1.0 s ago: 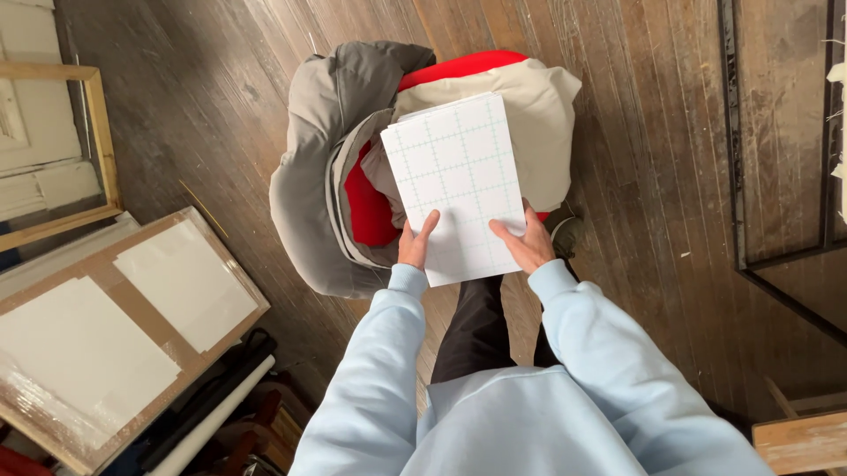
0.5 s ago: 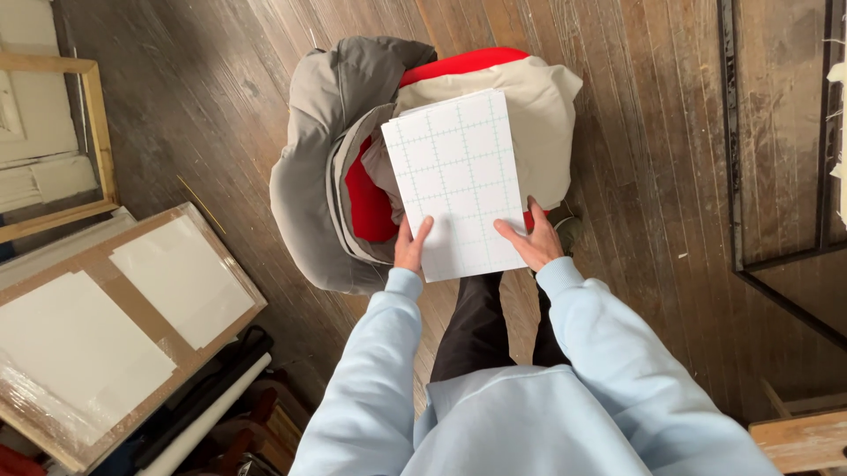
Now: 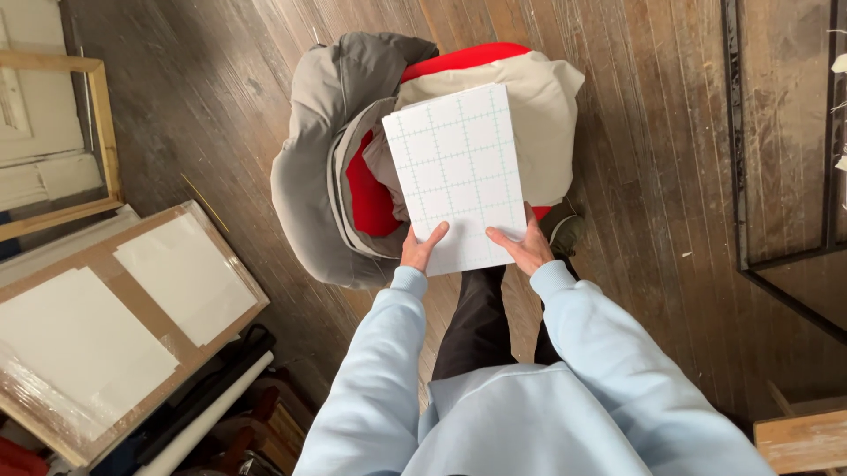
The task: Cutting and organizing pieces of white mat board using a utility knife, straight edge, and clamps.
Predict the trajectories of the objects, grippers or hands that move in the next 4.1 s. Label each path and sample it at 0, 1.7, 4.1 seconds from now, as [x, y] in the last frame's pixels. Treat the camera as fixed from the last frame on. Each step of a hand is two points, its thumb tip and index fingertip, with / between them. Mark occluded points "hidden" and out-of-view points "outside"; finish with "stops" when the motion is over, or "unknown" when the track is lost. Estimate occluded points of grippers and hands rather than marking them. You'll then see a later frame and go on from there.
stack of white gridded mat board pieces: [455, 178] hidden [418, 128]
long white mat board strip: hidden outside [408, 475]
left hand: [444, 227]/[427, 217] outside outside

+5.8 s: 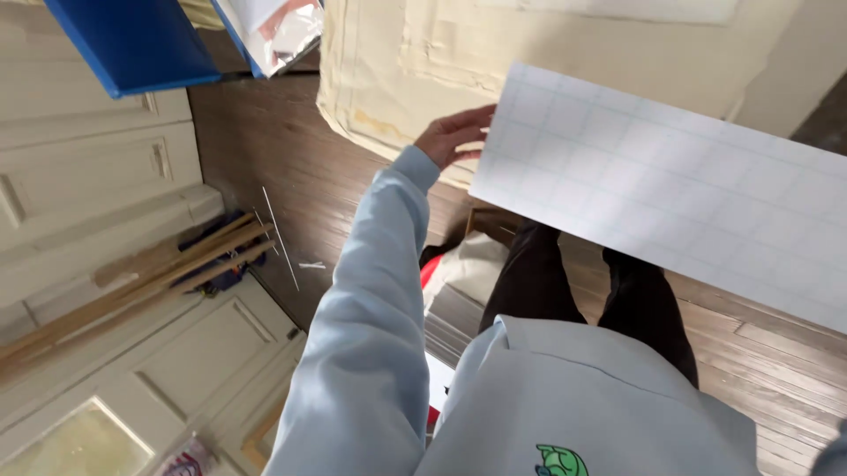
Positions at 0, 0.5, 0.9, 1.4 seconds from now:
long white mat board strip: [741, 218] [751, 202] [719, 206] [703, 191]
left hand: [479, 131]/[490, 107] [466, 127]/[470, 99] [435, 127]/[427, 100] [427, 111]/[407, 88]

